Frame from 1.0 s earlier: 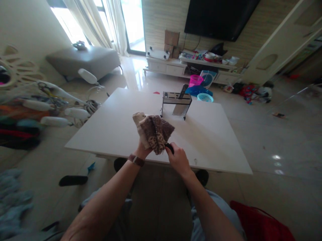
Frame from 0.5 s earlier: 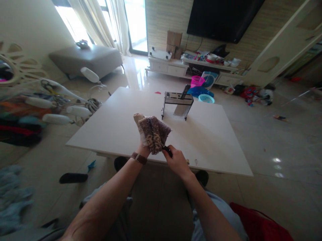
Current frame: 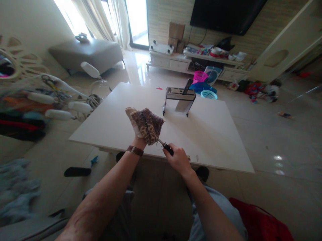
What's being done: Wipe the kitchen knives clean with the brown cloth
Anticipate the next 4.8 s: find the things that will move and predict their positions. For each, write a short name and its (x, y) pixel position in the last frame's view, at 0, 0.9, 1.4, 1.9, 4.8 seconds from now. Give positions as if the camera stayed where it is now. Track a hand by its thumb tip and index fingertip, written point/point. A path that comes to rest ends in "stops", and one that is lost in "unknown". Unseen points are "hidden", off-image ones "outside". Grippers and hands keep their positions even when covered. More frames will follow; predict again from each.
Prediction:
brown patterned cloth: (146, 125) (154, 129) (155, 130) (157, 130) (147, 126)
left hand: (137, 114)/(149, 112) (148, 123)/(155, 118) (150, 121)/(157, 121) (150, 124)/(157, 120) (139, 117)/(150, 113)

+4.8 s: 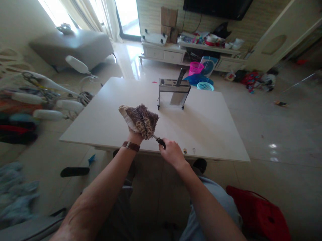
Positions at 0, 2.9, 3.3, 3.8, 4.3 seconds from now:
left hand: (130, 112)/(142, 107) (126, 109)/(141, 104) (120, 108)/(135, 103) (129, 110)/(145, 104) unknown

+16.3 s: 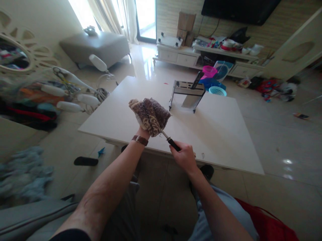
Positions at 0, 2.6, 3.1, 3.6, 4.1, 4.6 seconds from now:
brown patterned cloth: (150, 116) (163, 125) (173, 131) (178, 135) (210, 124) (207, 127)
black-handled sharpening steel: (166, 136) (168, 146) (168, 154) (168, 163) (188, 139) (188, 140)
left hand: (140, 105)/(153, 99) (161, 112)/(169, 114) unknown
right hand: (171, 146)/(168, 147) (185, 134)/(183, 138) (177, 141)/(177, 141) (177, 139)/(175, 136) (200, 127)/(207, 123) (220, 125)/(209, 122)

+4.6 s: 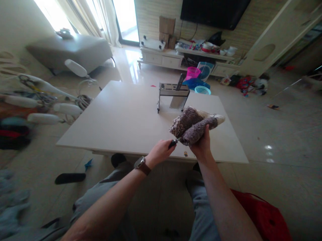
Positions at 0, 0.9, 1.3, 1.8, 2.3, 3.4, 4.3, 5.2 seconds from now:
brown patterned cloth: (194, 126) (187, 128) (186, 129) (209, 126) (183, 127) (182, 129) (183, 130) (189, 127)
black-handled sharpening steel: (178, 140) (177, 148) (176, 148) (188, 143) (172, 145) (173, 145) (174, 147) (177, 140)
left hand: (176, 146)/(172, 150) (184, 151)/(180, 153) (181, 154)/(181, 152) (181, 153)/(175, 156) (180, 148)/(179, 149) (179, 149)/(180, 150) (178, 152)/(180, 151) (174, 150)/(171, 151)
right hand: (205, 123)/(196, 121) (186, 130)/(186, 125) (184, 128)/(186, 125) (210, 121)/(208, 120) (178, 130)/(182, 124) (179, 129)/(181, 124) (179, 130)/(181, 126) (186, 125)/(189, 122)

